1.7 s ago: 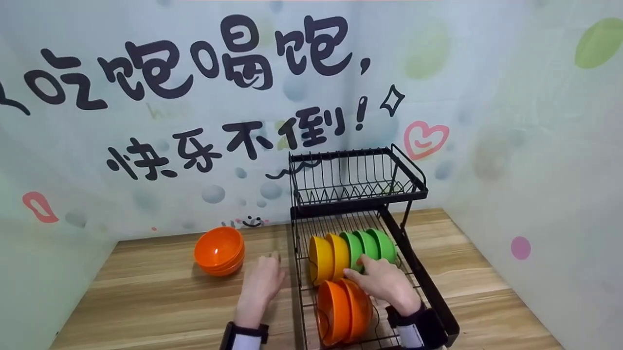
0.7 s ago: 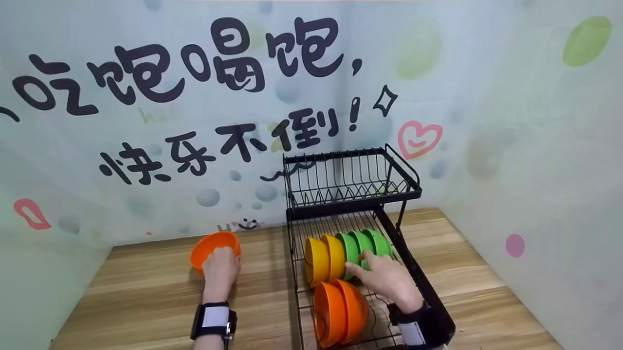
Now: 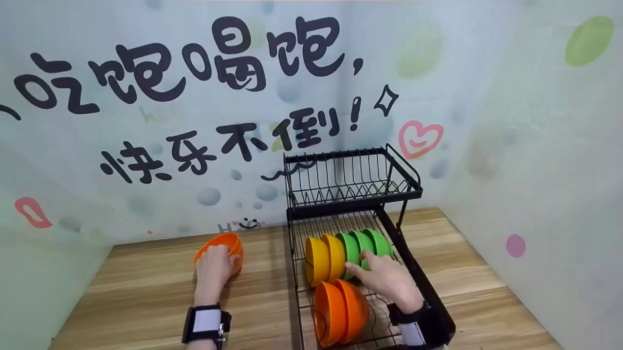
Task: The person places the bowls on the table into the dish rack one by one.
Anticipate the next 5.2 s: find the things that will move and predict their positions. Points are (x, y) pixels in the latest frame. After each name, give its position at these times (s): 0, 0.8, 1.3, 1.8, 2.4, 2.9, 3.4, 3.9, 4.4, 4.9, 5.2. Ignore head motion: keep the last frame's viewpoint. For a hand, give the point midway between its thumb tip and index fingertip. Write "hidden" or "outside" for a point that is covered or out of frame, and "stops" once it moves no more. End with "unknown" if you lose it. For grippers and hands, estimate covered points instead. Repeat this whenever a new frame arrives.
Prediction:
orange plastic bowl: (218, 250) (225, 242) (271, 245) (308, 248) (331, 252) (334, 253) (348, 255) (359, 260) (366, 281) (366, 302) (367, 304)
left hand: (232, 252) (242, 249) (287, 260) (319, 270) (338, 279) (342, 279) (314, 263) (291, 275) stops
right hand: (349, 256) (349, 254) (349, 245) (345, 233) (343, 232) (347, 230) (357, 228) (364, 233) (364, 251) (355, 265) (353, 266)

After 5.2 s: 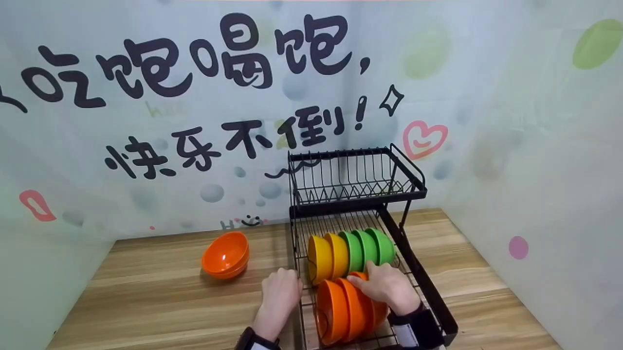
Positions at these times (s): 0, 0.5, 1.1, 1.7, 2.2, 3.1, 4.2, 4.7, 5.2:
orange plastic bowl: (225, 253) (225, 253) (225, 253) (225, 253) (223, 251) (225, 251) (266, 238) (278, 240) (305, 241)
left hand: (294, 275) (295, 274) (295, 275) (293, 270) (247, 247) (236, 263) (272, 254) (284, 258) (305, 263)
right hand: (356, 265) (357, 268) (357, 269) (354, 264) (354, 257) (354, 257) (353, 252) (352, 248) (349, 232)

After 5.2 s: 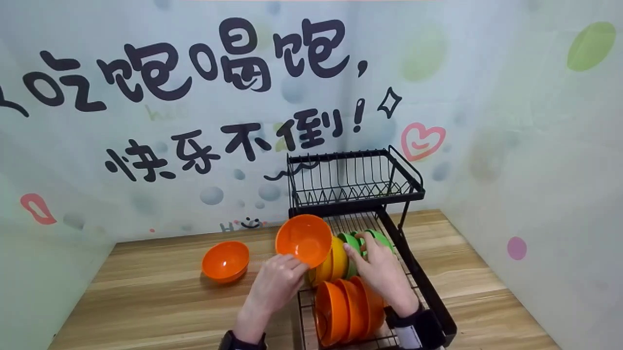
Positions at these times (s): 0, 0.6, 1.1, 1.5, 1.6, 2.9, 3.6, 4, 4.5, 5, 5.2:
orange plastic bowl: (304, 242) (329, 247) (335, 249) (343, 252) (347, 252) (386, 261) (387, 294) (387, 300) (386, 302) stops
left hand: (304, 265) (327, 270) (337, 273) (338, 274) (334, 272) (296, 284) (297, 285) unknown
right hand: (348, 233) (345, 230) (349, 227) (354, 226) (356, 226) (381, 232) (372, 264) (369, 270) stops

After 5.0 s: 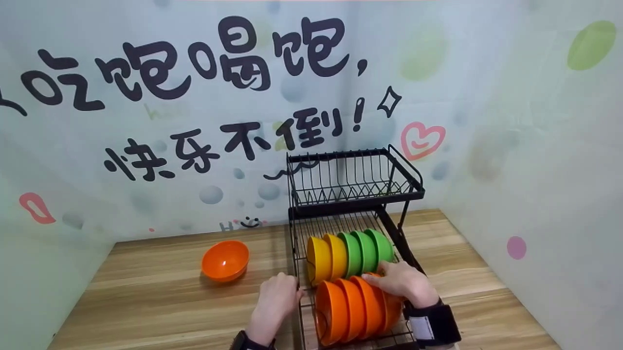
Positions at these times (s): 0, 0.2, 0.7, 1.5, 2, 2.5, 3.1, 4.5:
orange plastic bowl: (225, 262) (225, 262) (225, 262) (224, 260) (228, 264) (230, 266) (247, 249) (314, 247)
left hand: (296, 285) (296, 285) (295, 283) (244, 260) (239, 275) (240, 273) (252, 261) (308, 265)
right hand: (369, 271) (370, 272) (371, 265) (366, 259) (365, 259) (363, 258) (362, 255) (357, 233)

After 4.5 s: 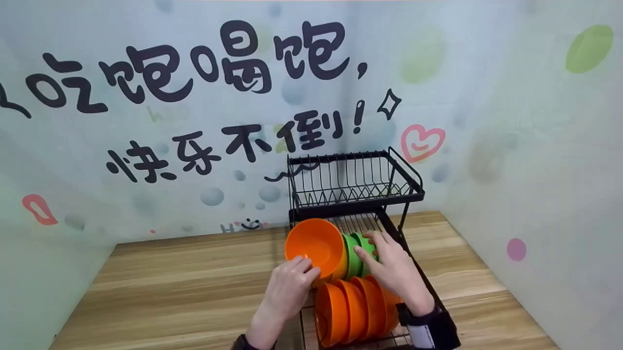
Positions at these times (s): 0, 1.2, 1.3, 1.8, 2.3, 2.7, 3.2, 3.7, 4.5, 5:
orange plastic bowl: (314, 248) (339, 257) (340, 257) (345, 257) (364, 251) (374, 251) (391, 255) (400, 277) (401, 297) (402, 299)
left hand: (309, 267) (338, 279) (339, 280) (337, 277) (317, 270) (297, 281) stops
right hand: (357, 235) (345, 234) (346, 234) (347, 231) (365, 225) (373, 222) (385, 225) (388, 242) (378, 261) (380, 260)

